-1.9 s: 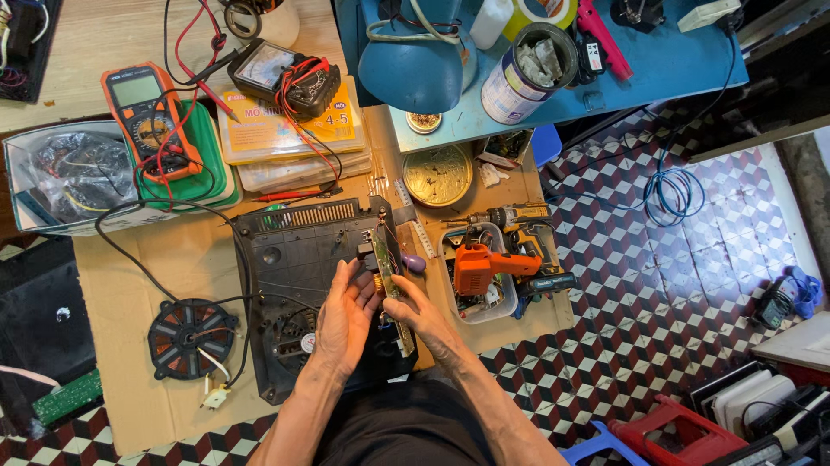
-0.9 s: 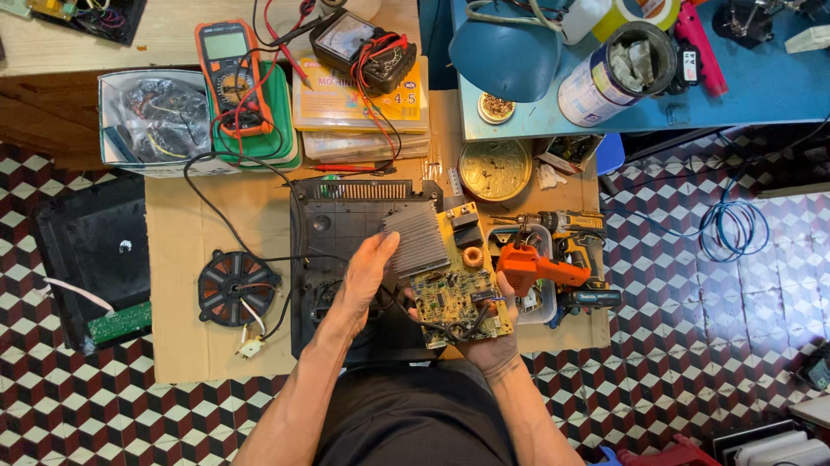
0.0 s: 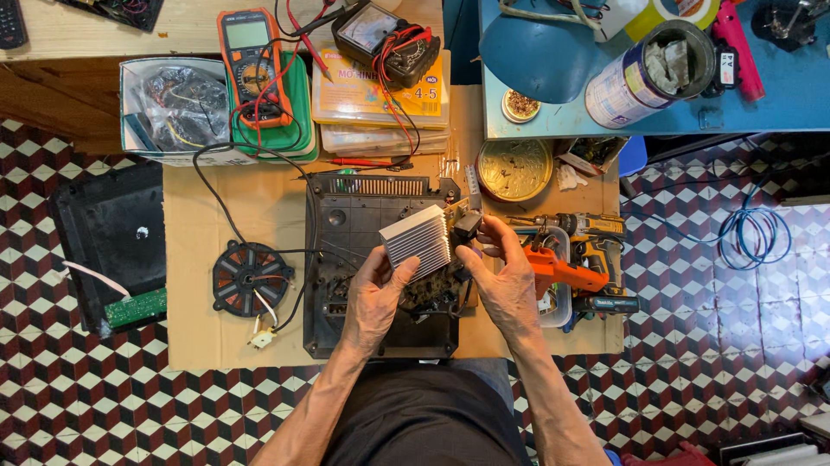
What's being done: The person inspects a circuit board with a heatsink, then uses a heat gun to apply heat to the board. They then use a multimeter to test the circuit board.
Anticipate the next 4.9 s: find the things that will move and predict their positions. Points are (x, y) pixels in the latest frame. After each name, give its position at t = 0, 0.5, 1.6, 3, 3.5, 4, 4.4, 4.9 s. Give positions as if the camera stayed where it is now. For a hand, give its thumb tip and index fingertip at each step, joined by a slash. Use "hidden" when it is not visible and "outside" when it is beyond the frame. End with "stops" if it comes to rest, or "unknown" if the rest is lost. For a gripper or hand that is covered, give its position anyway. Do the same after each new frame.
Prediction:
circuit board with silver heatsink: (434, 254) (432, 262) (412, 274) (325, 256) (412, 258) (422, 256) stops
left hand: (413, 265)/(413, 249) (407, 284)/(403, 263) (371, 252)/(384, 245) (272, 221)/(294, 218) (441, 208)/(439, 216) (458, 211)/(452, 203) (427, 247)/(434, 252) (499, 311)/(502, 314)
right hand: (460, 251)/(483, 216) (450, 252)/(468, 225) (455, 267)/(466, 248) (447, 336)/(454, 319) (466, 351)/(472, 336) (469, 362)/(475, 345) (508, 330)/(501, 341) (574, 360)/(592, 302)

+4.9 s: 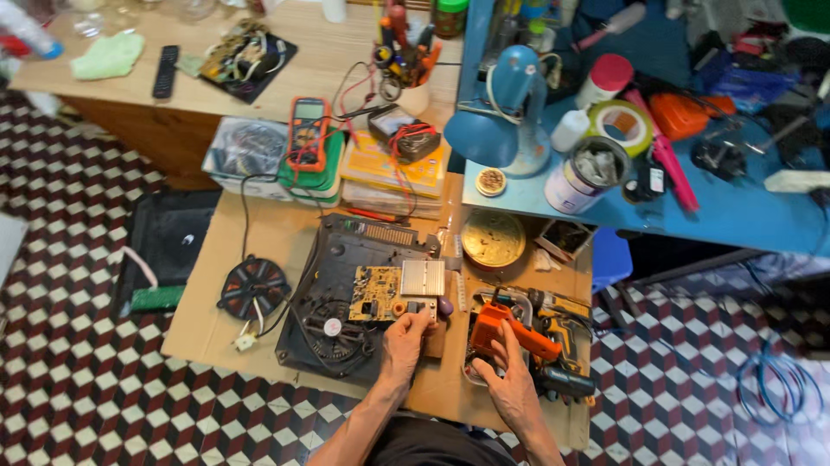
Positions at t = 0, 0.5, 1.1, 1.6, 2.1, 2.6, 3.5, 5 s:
orange digital multimeter: (307, 133) (307, 133) (307, 133) (307, 133) (307, 133) (303, 127) (293, 117) (269, 114)
left hand: (425, 314)/(432, 323) (395, 322)/(403, 320) (362, 263)/(370, 261) (333, 216)/(343, 222) (270, 156)/(241, 137) (262, 121)/(255, 120) (274, 106)/(266, 111) (241, 180)/(232, 172)
right hand: (474, 362)/(503, 322) (450, 370)/(466, 325) (402, 345)/(421, 310) (394, 336)/(418, 313) (366, 322)/(389, 301) (356, 309)/(377, 288) (350, 285)/(368, 270) (366, 309)/(377, 291)

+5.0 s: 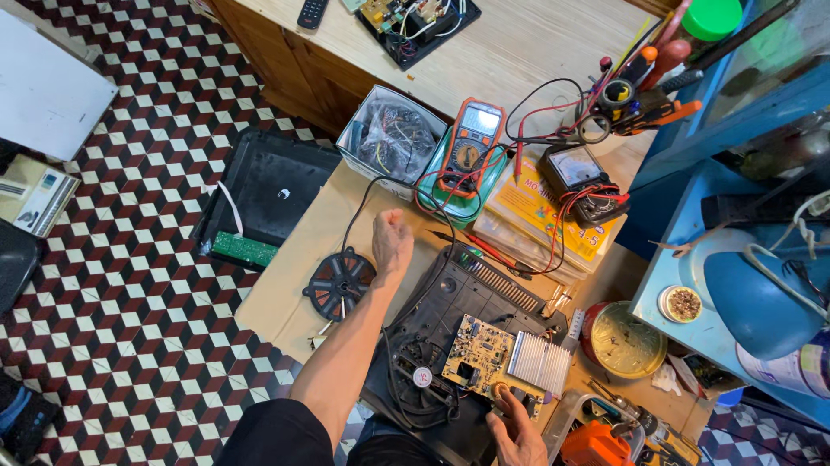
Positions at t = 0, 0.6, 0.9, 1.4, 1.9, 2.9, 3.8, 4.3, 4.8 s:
red test probe with lead: (519, 159) (519, 159) (519, 159) (536, 214) (536, 236) outside (493, 447) outside (517, 442)
black test probe with lead: hidden hidden hidden (516, 213) (556, 280) outside outside (399, 345) (430, 333)
left hand: (406, 216)/(398, 202) (484, 173)/(469, 158) (496, 167)/(488, 168) (461, 274)/(460, 261) (444, 314)/(449, 301) outside outside (383, 358)/(392, 349) (427, 345)/(436, 330)
right hand: (491, 412)/(503, 386) (475, 412)/(489, 389) (502, 349)/(499, 337) (560, 149)/(523, 154) (583, 275)/(552, 260) outside outside outside outside/(552, 446)

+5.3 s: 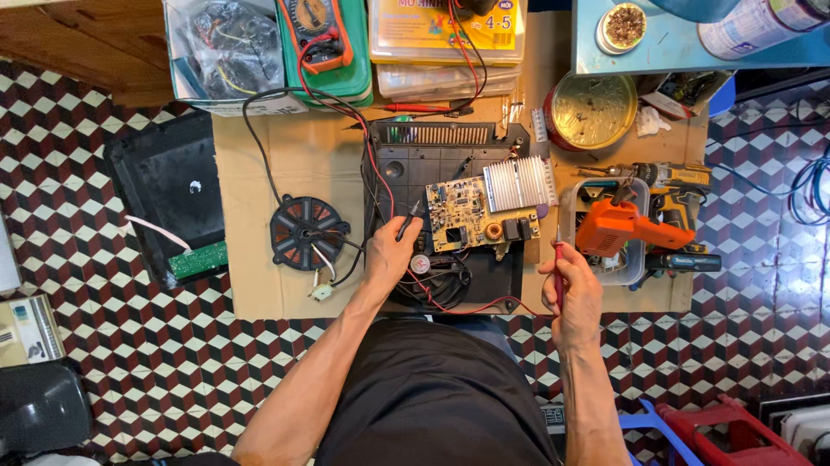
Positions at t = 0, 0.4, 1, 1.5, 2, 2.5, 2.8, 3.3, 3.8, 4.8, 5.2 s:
circuit board with silver heatsink: (485, 207) (485, 206) (487, 201) (479, 190) (461, 202) (448, 208) (440, 214) (426, 228) (418, 234) stops
red test probe with lead: (559, 269) (570, 243) (574, 228) (567, 219) (541, 234) (524, 245) (514, 257) (487, 282) (450, 297) (412, 303) (398, 315)
black test probe with lead: (406, 224) (465, 228) (530, 210) (495, 207) (461, 221) (452, 235) (443, 248) (425, 277) (402, 292) (387, 298) (378, 308)
left hand: (419, 222)/(413, 230) (478, 230)/(474, 222) (549, 234)/(538, 201) (531, 229)/(520, 201) (466, 221)/(467, 220) (473, 231)/(468, 227) (463, 242)/(463, 239) (447, 275)/(443, 263) (418, 286)/(418, 274) (399, 290)/(403, 276) (388, 300)/(396, 288)
right hand: (565, 259)/(554, 241) (562, 238)/(554, 241) (562, 225)/(558, 226) (557, 208)/(560, 203) (528, 227)/(533, 218) (514, 243)/(516, 227) (503, 257)/(506, 242) (477, 283)/(480, 266) (448, 301)/(448, 287) (417, 308)/(414, 292) (405, 320)/(399, 306)

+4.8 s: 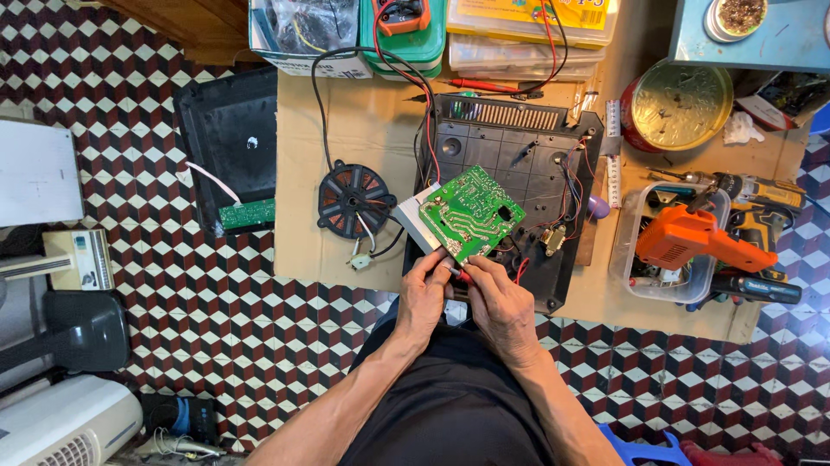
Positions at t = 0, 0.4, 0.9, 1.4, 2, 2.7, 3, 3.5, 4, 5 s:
circuit board with silver heatsink: (464, 215) (454, 225) (458, 240) (478, 256) (482, 256) (508, 225) (506, 222) (502, 213) (505, 206) (510, 198)
red test probe with lead: (466, 276) (447, 287) (458, 300) (489, 322) (544, 286) (554, 258) (557, 244) (556, 234) stops
black test probe with lead: (436, 269) (424, 280) (438, 292) (465, 310) (480, 304) (497, 322) (506, 307) (507, 280) (462, 236) (479, 225)
left hand: (450, 262)/(455, 250) (435, 272)/(444, 263) (450, 286)/(456, 270) (478, 303)/(482, 285) (490, 296)/(484, 282) (493, 293)/(505, 277) (494, 302)/(502, 267) (485, 271)/(478, 254) (491, 236)/(492, 226) (504, 223)/(500, 213)
right hand: (469, 283)/(470, 265) (453, 293)/(451, 277) (466, 304)/(460, 292) (498, 323)/(490, 314) (528, 296)/(526, 282) (543, 263)/(544, 255) (546, 252)/(546, 248) (546, 243)/(545, 240) stops

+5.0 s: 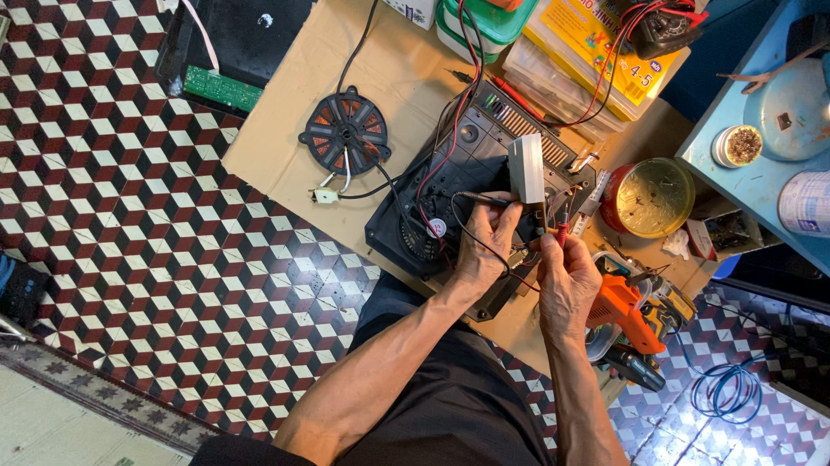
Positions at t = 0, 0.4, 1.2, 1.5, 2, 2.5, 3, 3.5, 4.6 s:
circuit board with silver heatsink: (533, 188) (534, 187) (537, 186) (537, 186) (537, 187) (543, 187) (545, 175) (543, 174) (538, 182)
left hand: (517, 207)/(513, 199) (519, 208)/(512, 194) (518, 205)/(516, 196) (518, 203)/(514, 194) (519, 207)/(520, 195) (534, 216)/(521, 188) (536, 206)/(523, 178) (531, 200)/(525, 191) (529, 216)/(526, 205)
right hand: (550, 237)/(544, 239) (551, 238)/(543, 240) (553, 236)/(545, 238) (553, 236)/(545, 238) (552, 237)/(545, 238) (561, 237)/(553, 237) (560, 229)/(553, 225) (557, 229)/(551, 222) (545, 237)/(540, 229)

